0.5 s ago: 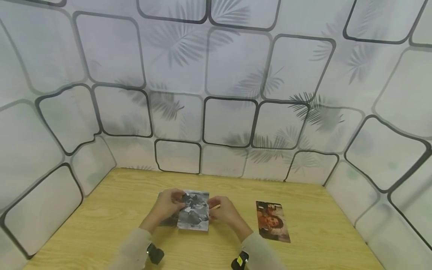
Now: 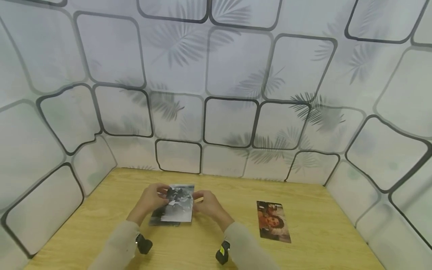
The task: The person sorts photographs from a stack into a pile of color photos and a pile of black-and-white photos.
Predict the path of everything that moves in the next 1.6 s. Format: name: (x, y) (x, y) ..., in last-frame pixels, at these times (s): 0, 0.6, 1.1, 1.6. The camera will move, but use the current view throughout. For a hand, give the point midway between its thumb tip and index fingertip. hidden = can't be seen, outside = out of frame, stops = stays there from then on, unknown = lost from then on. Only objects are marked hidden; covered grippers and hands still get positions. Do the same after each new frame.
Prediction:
black-and-white photograph: (178, 203) (169, 207) stops
left hand: (169, 195) (160, 199) stops
right hand: (191, 202) (183, 205) stops

